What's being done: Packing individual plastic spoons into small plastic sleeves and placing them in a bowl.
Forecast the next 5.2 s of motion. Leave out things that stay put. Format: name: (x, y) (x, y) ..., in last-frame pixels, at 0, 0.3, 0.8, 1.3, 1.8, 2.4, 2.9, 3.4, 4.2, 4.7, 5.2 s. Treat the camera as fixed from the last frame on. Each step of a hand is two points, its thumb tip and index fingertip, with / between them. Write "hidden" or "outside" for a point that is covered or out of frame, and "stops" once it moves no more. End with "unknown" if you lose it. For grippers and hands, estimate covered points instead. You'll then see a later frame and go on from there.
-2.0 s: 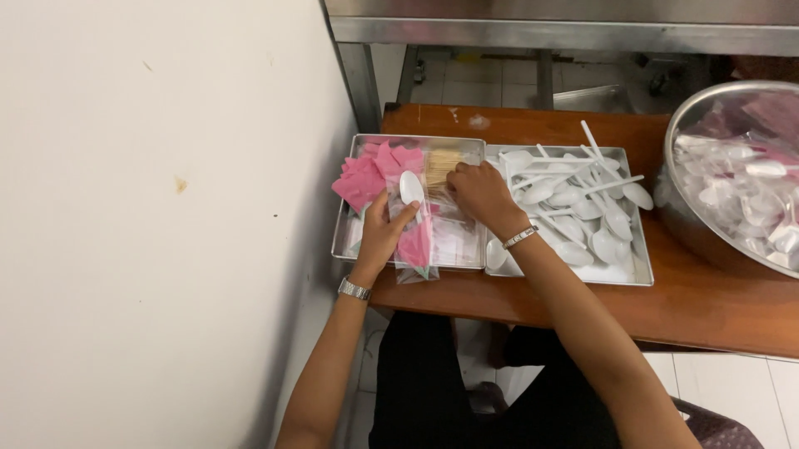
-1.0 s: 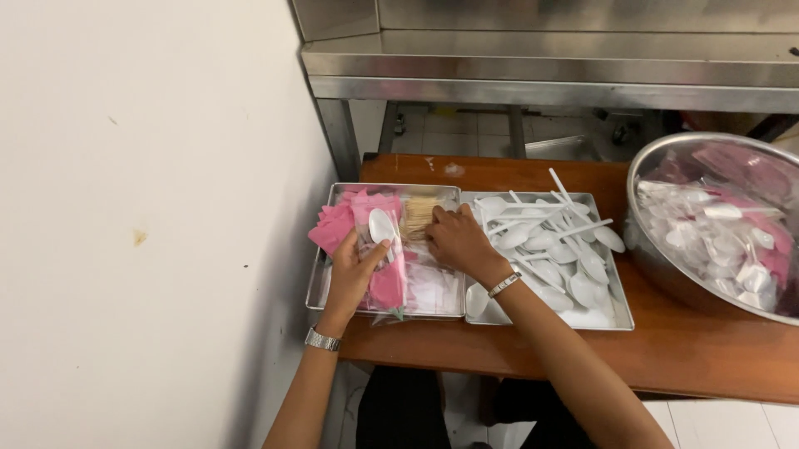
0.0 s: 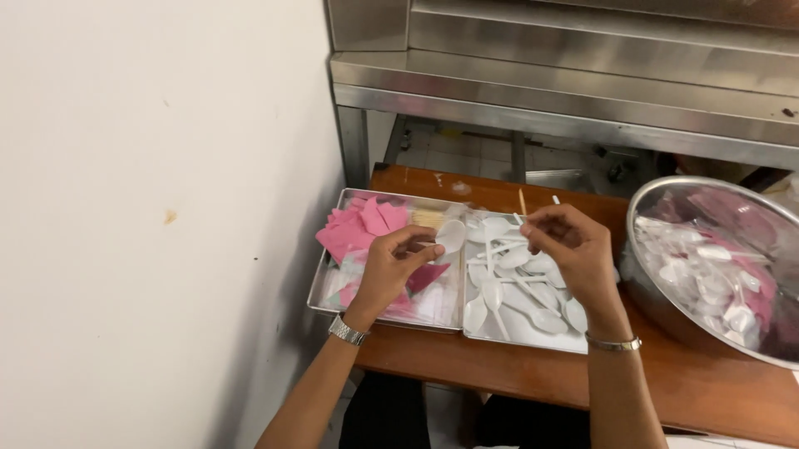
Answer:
clear sleeve with pink tulip and white spoon: (434, 259) (450, 259) (470, 270) (472, 273) (474, 273) (512, 291) (673, 267) (746, 301) hidden hidden hidden
wooden toothpick: (523, 206) (529, 224) (521, 231) (517, 241) hidden hidden hidden hidden hidden hidden hidden
left hand: (446, 250)/(438, 232) (461, 258)/(457, 237) (480, 269)/(477, 247) (483, 269)/(478, 246) (489, 270)/(486, 247) (523, 287)/(506, 268) (501, 292)/(499, 269) (410, 305)/(410, 285) (397, 245)/(403, 231) (413, 293)/(421, 283) (389, 257)/(394, 238)
right hand: (521, 234)/(527, 220) (534, 251)/(535, 236) (526, 233)/(523, 222) (527, 241)/(531, 234) (498, 259)/(495, 248) (527, 273)/(533, 254) (695, 269)/(690, 274) (766, 326)/(727, 311) (517, 314)/(517, 303) (523, 313)/(521, 308) (595, 310)/(596, 311)

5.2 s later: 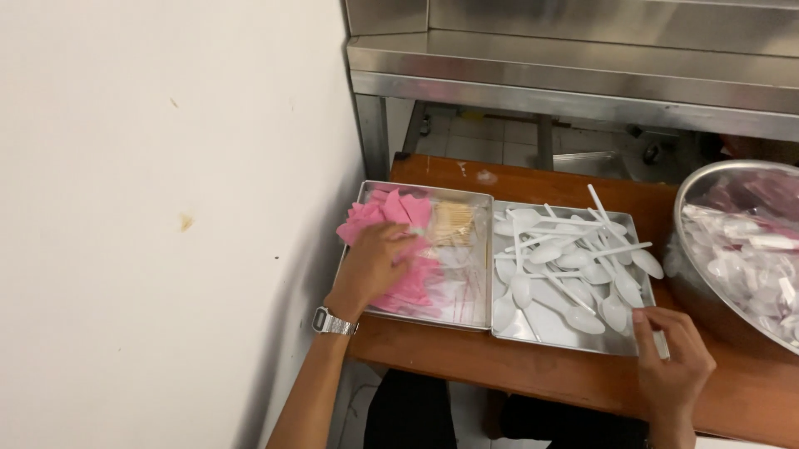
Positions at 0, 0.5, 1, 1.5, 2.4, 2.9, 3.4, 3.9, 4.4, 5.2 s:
clear sleeve with pink tulip: hidden (408, 262) (416, 274) (462, 264) (521, 245) (507, 251) (507, 261) (511, 266) (513, 271) (524, 257)
white plastic spoon: (569, 313) (569, 313) (569, 313) (569, 313) (569, 313) (580, 321) (684, 272) (677, 195) (577, 211) (537, 242)
left hand: (412, 255)/(418, 235) (419, 312)/(419, 298) (416, 273)/(419, 265) (462, 259)/(458, 257) (544, 232)/(548, 225) (533, 240)/(521, 219) (541, 246)/(527, 228) (550, 259)/(533, 237) (551, 260)/(540, 235) (538, 236)/(541, 223)
right hand: (636, 313)/(637, 314) (668, 317)/(665, 317) (661, 319)/(657, 321) (644, 319)/(639, 319) (587, 334)/(600, 330) (585, 329)/(587, 320) (745, 268)/(751, 286) (722, 164)/(752, 145) (592, 172)/(591, 153) (551, 196)/(554, 197)

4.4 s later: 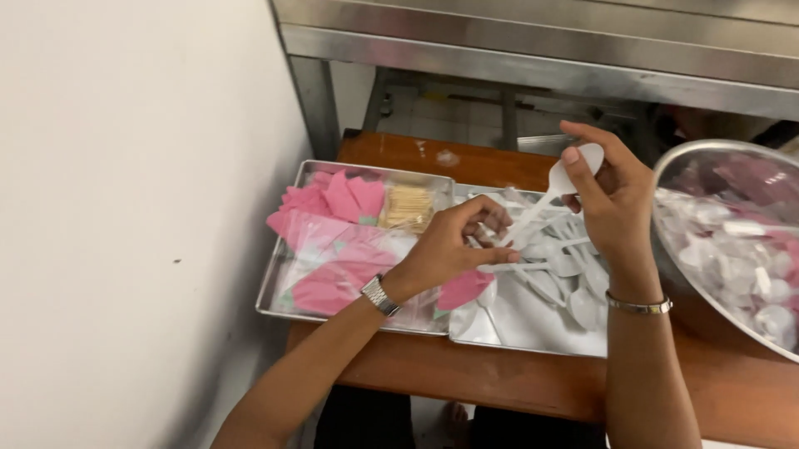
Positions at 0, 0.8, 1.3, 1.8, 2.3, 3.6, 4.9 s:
clear sleeve with pink tulip: (474, 272) (488, 254) (393, 170) (404, 176) (426, 198) (475, 238) (503, 229)
white plastic spoon: (549, 197) (502, 235) (393, 158) (410, 166) (435, 189) (489, 233) (508, 232)
left hand: (519, 258)/(506, 228) (504, 228)/(507, 212) (405, 141)/(402, 133) (411, 150)/(410, 143) (445, 178)/(442, 162) (500, 224)/(501, 207) (503, 223)/(505, 208)
right hand: (568, 150)/(567, 126) (520, 180)/(523, 181) (467, 208)/(461, 202) (439, 247)/(435, 238) (488, 221)/(479, 210) (535, 203)/(523, 200) (532, 209)/(533, 212)

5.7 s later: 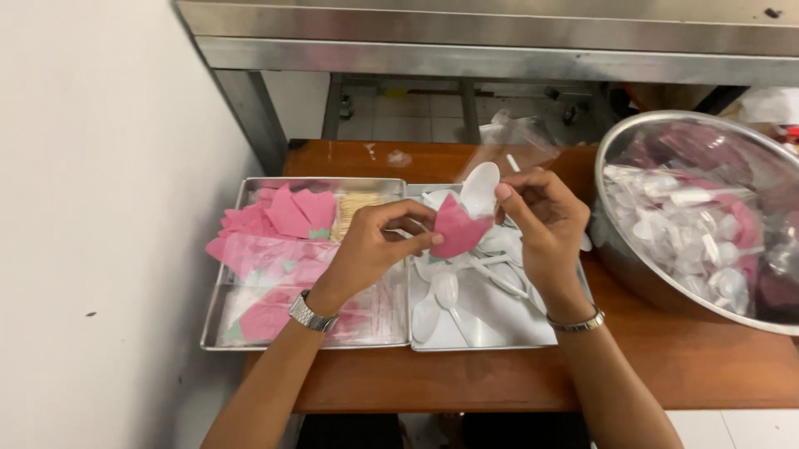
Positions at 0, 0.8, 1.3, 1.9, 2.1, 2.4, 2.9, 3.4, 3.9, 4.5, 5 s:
clear sleeve with pink tulip: (472, 212) (796, 152) hidden hidden hidden hidden hidden hidden hidden hidden hidden
white plastic spoon: (472, 206) outside hidden hidden hidden hidden hidden hidden hidden hidden hidden
clear sleeve with pink tulip: hidden hidden hidden hidden hidden hidden hidden (319, 277) (320, 259) (422, 213) (422, 226)
white plastic spoon: (446, 278) (446, 278) (446, 278) (446, 278) (446, 278) (446, 278) (446, 278) (446, 278) (446, 278) (449, 276) (566, 193)
left hand: (442, 240)/(440, 218) (432, 224)/(431, 202) (415, 219)/(419, 209) (328, 265)/(334, 242) (331, 288)/(326, 283) (345, 268)/(350, 249) (322, 232)/(321, 224) (339, 317)/(341, 294) (330, 262)/(328, 260) (424, 225)/(414, 203) (437, 233)/(427, 216)
right hand: (497, 190)/(501, 184) outside (672, 201)/(684, 146) (502, 241)/(498, 229) (504, 243)/(502, 236) (506, 241)/(503, 236) (503, 242)/(500, 238) (503, 243)/(500, 240) (502, 240)/(501, 236) (464, 302)/(442, 278) (602, 181)/(599, 171)

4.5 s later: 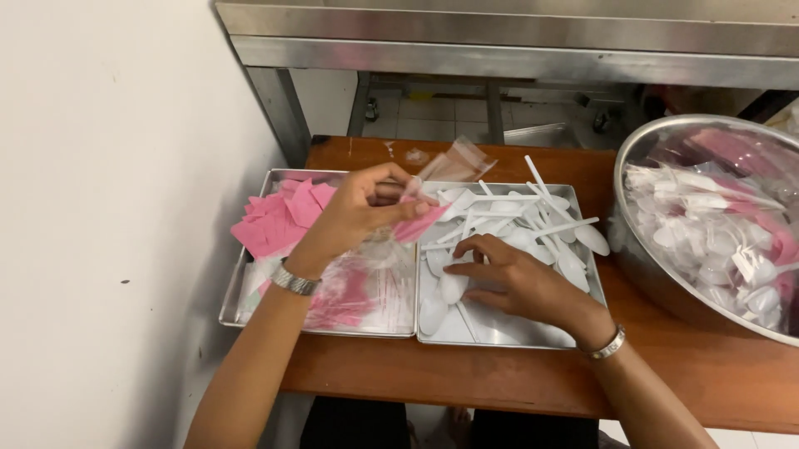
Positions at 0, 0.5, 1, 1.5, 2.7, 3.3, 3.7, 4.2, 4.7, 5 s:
clear sleeve with pink tulip: (427, 203) (428, 217) (431, 222) (430, 234) (451, 247) (436, 249) (358, 174) (329, 178) (318, 178) (317, 177)
white plastic spoon: (456, 272) (577, 192) (527, 209) (526, 209) (505, 221) (457, 228) (348, 159) (323, 170) (312, 166) (310, 166)
left hand: (428, 215)/(420, 194) (442, 224)/(433, 207) (447, 234)/(439, 223) (461, 267)/(446, 231) (451, 244)/(457, 214) (442, 244)/(445, 208) (356, 165)/(341, 134) (326, 152)/(325, 138) (313, 150)/(312, 142) (313, 150)/(312, 141)
right hand: (468, 296)/(447, 271) (612, 180)/(610, 170) (562, 196)/(561, 184) (559, 197)/(557, 191) (523, 213)/(551, 197) (501, 232)/(505, 182) (479, 236)/(477, 201) (383, 240)/(377, 235) (369, 230)/(377, 236) (418, 233)/(420, 230)

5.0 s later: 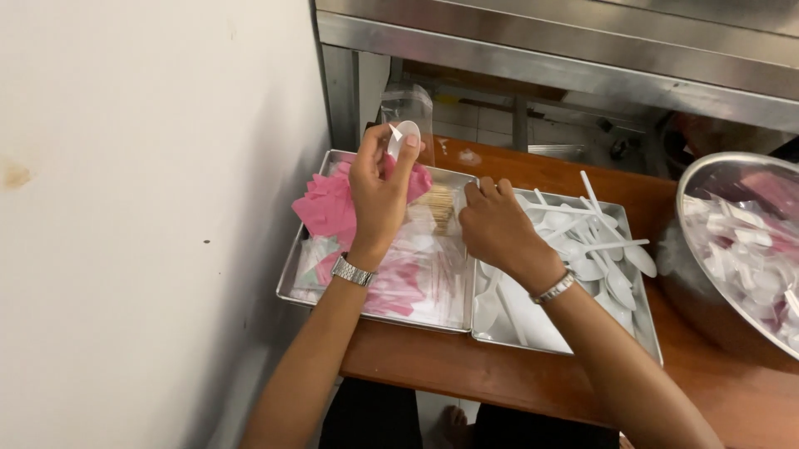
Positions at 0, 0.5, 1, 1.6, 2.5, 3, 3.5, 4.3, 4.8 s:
clear sleeve with pink tulip: (409, 165) (407, 166) (409, 168) (416, 169) (479, 203) (493, 216) (495, 220) (507, 226) (510, 226)
white plastic spoon: (402, 152) (401, 153) (405, 154) (412, 158) (478, 200) (505, 217) (511, 222) (519, 227) (526, 226)
wooden toothpick: hidden hidden hidden hidden (545, 202) (559, 204) (531, 214) hidden hidden
left hand: (415, 137)/(408, 128) (414, 138)/(406, 127) (419, 140)/(410, 129) (427, 145)/(419, 134) (493, 204)/(492, 178) (518, 226)/(518, 202) (523, 232)/(523, 205) (518, 239)/(509, 223) (525, 245)/(512, 226)
right hand: (471, 233)/(473, 230) (465, 235)/(461, 230) (459, 234)/(460, 218) (446, 241)/(457, 226) (556, 218)/(553, 203) (585, 202)/(575, 198) (552, 215)/(547, 211) (543, 215)/(546, 203) (528, 225)/(536, 207)

